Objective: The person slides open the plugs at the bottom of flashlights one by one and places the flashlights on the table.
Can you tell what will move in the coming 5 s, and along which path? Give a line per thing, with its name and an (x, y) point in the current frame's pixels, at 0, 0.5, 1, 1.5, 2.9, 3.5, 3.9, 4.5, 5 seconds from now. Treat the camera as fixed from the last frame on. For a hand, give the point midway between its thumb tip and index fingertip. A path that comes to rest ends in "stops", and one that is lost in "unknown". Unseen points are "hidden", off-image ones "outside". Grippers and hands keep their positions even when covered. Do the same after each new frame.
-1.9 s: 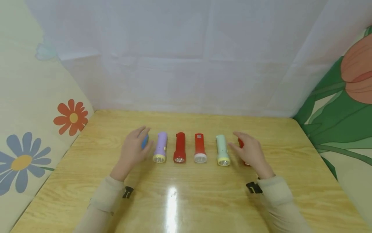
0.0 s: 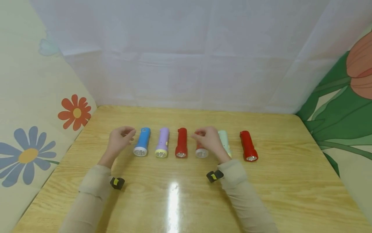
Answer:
blue flashlight with white rim: (142, 141) (142, 141) (142, 141) (142, 141) (143, 140) (143, 140) (141, 138) (141, 135) (141, 134)
left hand: (134, 130) (134, 129) (136, 129) (138, 130) (142, 139) (143, 141) (141, 137) (140, 131) (138, 130)
right hand: (194, 134) (178, 137) (161, 139) (147, 145) (140, 152) (141, 147) stops

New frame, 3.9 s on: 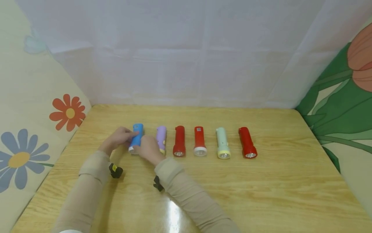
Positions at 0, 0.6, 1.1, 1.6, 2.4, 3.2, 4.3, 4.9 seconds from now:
left hand: (138, 137) (136, 131) (134, 130) (136, 128) (138, 133) (138, 136) (128, 136) (124, 129)
right hand: (136, 149) (137, 148) (138, 147) (140, 145) (143, 143) stops

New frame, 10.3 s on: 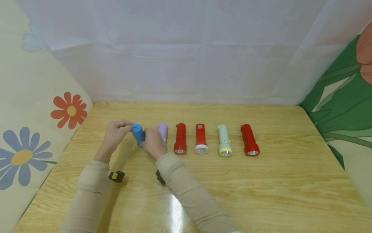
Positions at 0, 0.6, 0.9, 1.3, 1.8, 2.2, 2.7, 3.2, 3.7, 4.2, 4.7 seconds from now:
left hand: (133, 125) (133, 125) (133, 125) (133, 125) (129, 122) (121, 124) (132, 133) (135, 133) (136, 133) (135, 131) (134, 129)

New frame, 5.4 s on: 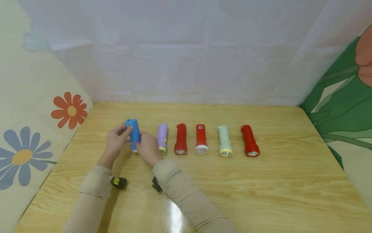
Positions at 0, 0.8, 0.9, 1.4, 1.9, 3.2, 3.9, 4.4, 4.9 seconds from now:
blue flashlight with white rim: (135, 135) (137, 135) (137, 136) (139, 136) (139, 136) (142, 138) stops
left hand: (131, 126) (135, 127) (136, 127) (138, 128) (139, 130) (139, 133) (139, 132) (135, 132) (135, 135)
right hand: (137, 140) (137, 143) (138, 143) (139, 143) (139, 142) (142, 139) (145, 135) (150, 135) (160, 139)

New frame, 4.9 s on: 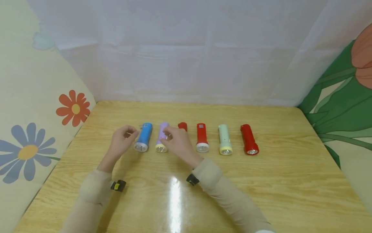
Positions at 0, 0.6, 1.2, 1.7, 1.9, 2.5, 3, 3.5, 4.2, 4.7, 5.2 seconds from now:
left hand: (138, 132) (142, 131) (151, 128) (155, 124) (157, 124) (162, 132) (163, 131) (163, 131) (161, 130) (160, 128) (157, 125)
right hand: (162, 137) (168, 140) (164, 141) (163, 145) stops

